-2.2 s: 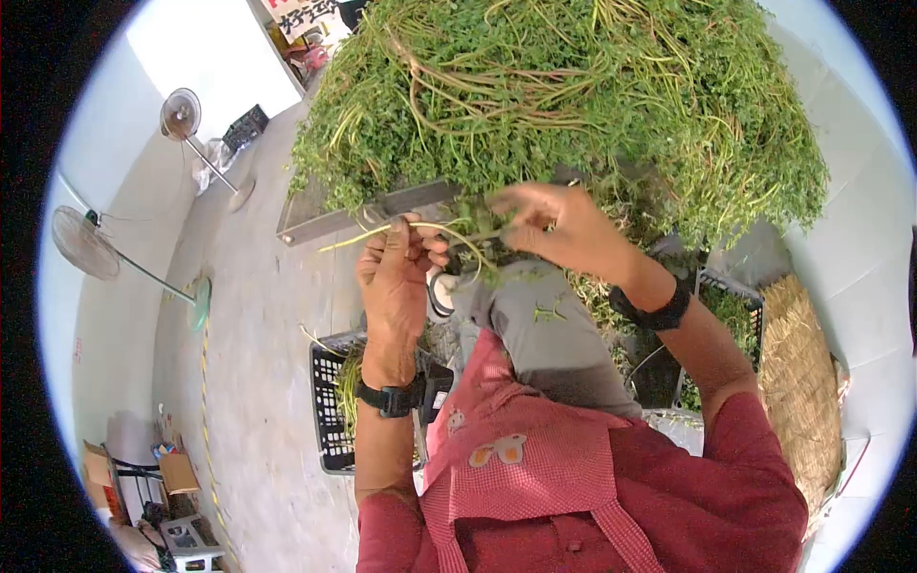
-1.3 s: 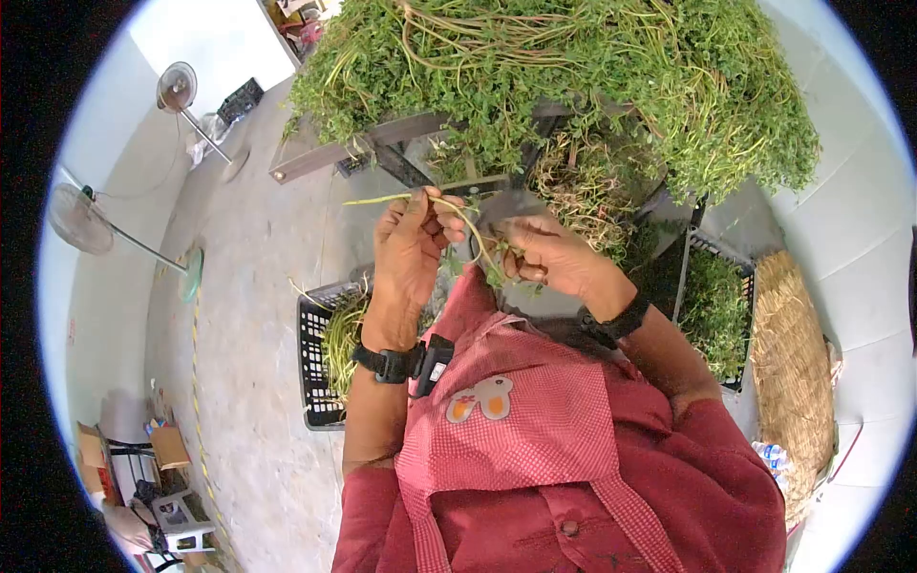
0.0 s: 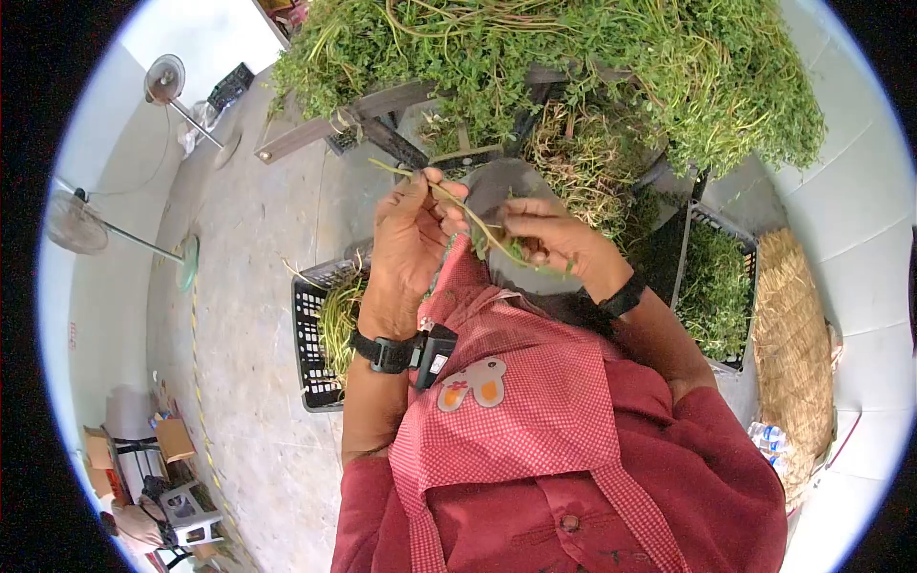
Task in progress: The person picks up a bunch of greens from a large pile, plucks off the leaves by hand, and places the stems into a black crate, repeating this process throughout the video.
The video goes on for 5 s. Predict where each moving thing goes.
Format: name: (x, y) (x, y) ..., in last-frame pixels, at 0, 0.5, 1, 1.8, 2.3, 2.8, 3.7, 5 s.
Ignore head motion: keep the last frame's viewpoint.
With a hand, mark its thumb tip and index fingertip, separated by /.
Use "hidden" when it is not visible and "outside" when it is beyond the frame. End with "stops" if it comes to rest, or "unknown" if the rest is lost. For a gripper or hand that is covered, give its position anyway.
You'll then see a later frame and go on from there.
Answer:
thin curved green stem: (458, 205) (451, 209) (427, 193) (403, 220) (326, 231) hidden hidden hidden
brown-stemmed bunch of greens: (451, 19) (451, 19) (451, 19) (451, 19) (451, 19) (451, 19) (451, 19) outside
left hand: (413, 175)/(434, 177) (410, 179)/(431, 178) (383, 169)/(405, 165) (383, 208)/(403, 207) (334, 229)/(352, 223) (317, 312)/(318, 309) (324, 316)/(322, 309) (394, 308)/(398, 305)
right hand: (507, 212)/(501, 223) (493, 250)/(489, 258) (504, 235)/(485, 249) (489, 272)/(486, 282) (544, 196)/(541, 182) (724, 219)/(731, 210) (573, 53)/(571, 52) outside

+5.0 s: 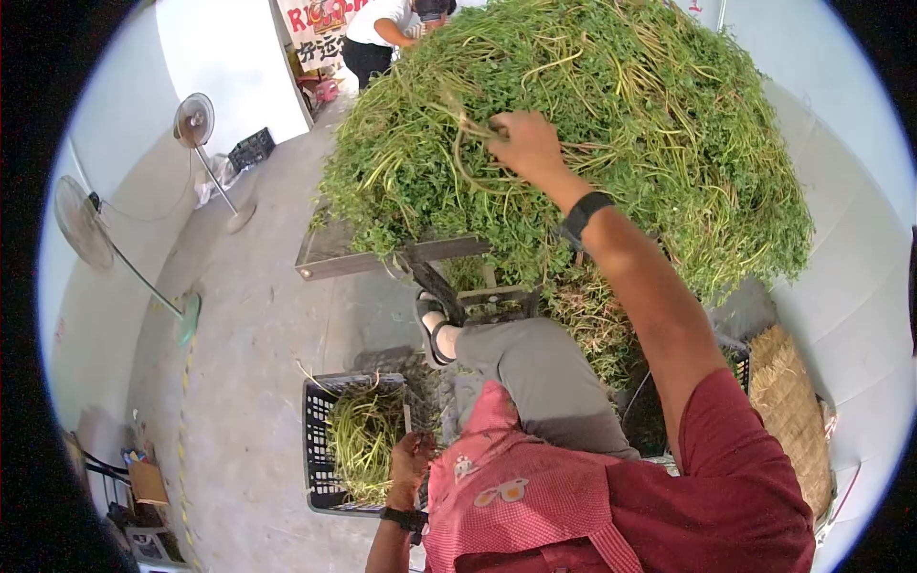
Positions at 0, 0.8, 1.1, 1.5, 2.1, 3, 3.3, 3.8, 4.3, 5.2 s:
brown-stemmed bunch of greens: (496, 146) (536, 205) (555, 221) (552, 198) (540, 113) (583, 229) stops
branching leafy green sprig: hidden (469, 166) (492, 166) (448, 165) (378, 341) (508, 380) (542, 407) (528, 425) (531, 421) (470, 394)
left hand: (425, 438)/(427, 434) (449, 200)/(435, 191) (470, 161)/(448, 173) (399, 168)/(416, 172) (333, 304)/(351, 326) (500, 382)/(510, 390) (539, 423)/(536, 414) (477, 390)/(496, 381) (530, 406)/(531, 385) (388, 372)/(409, 371)
right hand: (489, 148)/(496, 125) (540, 223)/(523, 196) (554, 240)/(543, 225) (550, 215)/(540, 186) (553, 90)/(556, 82) (521, 341)/(505, 346) (528, 382)/(509, 380) (534, 390)/(505, 389) (515, 360)/(478, 365) (482, 433)/(484, 435)

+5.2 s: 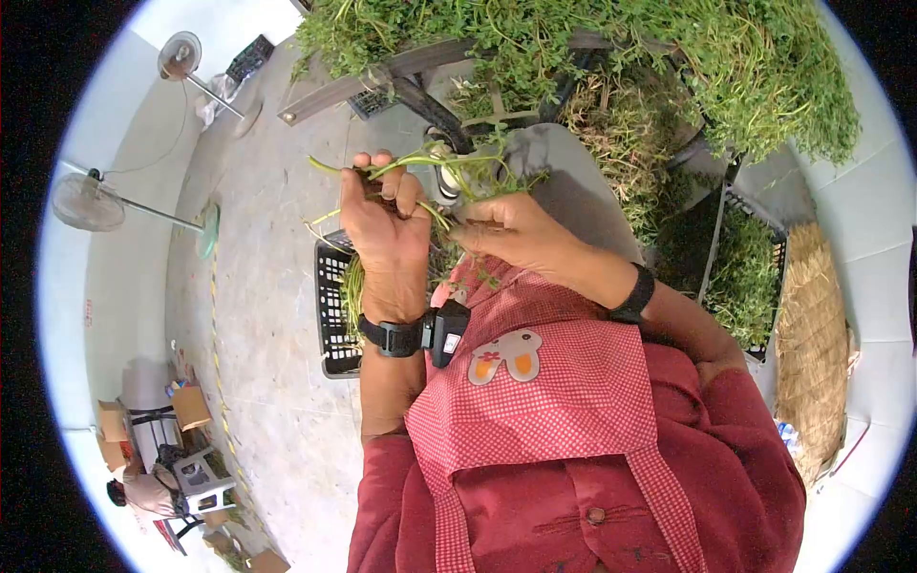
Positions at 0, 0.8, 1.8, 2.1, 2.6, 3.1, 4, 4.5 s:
branching leafy green sprig: (437, 183) (456, 198) (460, 206) (454, 199) (464, 201) (460, 214) (463, 226) (473, 219)
left hand: (345, 169)/(364, 161) (384, 180)/(401, 184) (369, 174)/(382, 176) (378, 173)/(396, 177) (427, 169)/(464, 191) (387, 172)/(427, 200) (381, 177)/(412, 189) (383, 174)/(426, 171)
right hand: (456, 235)/(463, 243) (481, 225)/(485, 225) (546, 238)/(542, 216) (481, 246)/(493, 223) (515, 215)/(518, 209) (562, 184)/(570, 188) (569, 176)/(553, 175) (519, 247)/(526, 272)

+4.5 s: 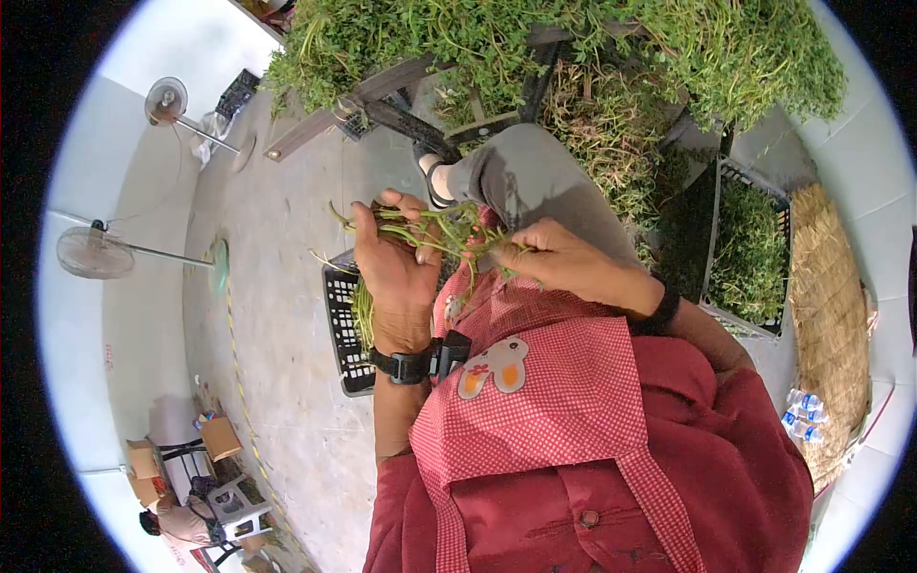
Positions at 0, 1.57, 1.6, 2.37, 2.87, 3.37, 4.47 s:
branching leafy green sprig: (444, 235) (462, 248) (461, 248) (468, 248) (486, 255) (485, 266) (490, 266)
left hand: (357, 204)/(394, 196) (365, 202)/(380, 227) (365, 203)/(380, 225) (396, 203)/(419, 214) (386, 202)/(396, 237) (385, 198)/(408, 246) (393, 200)/(405, 240)
right hand: (491, 256)/(506, 278) (523, 265)/(513, 252) (521, 268)/(511, 251) (507, 268)/(513, 262) (550, 195)/(544, 209) (531, 262)/(516, 241) (512, 261)/(503, 235)

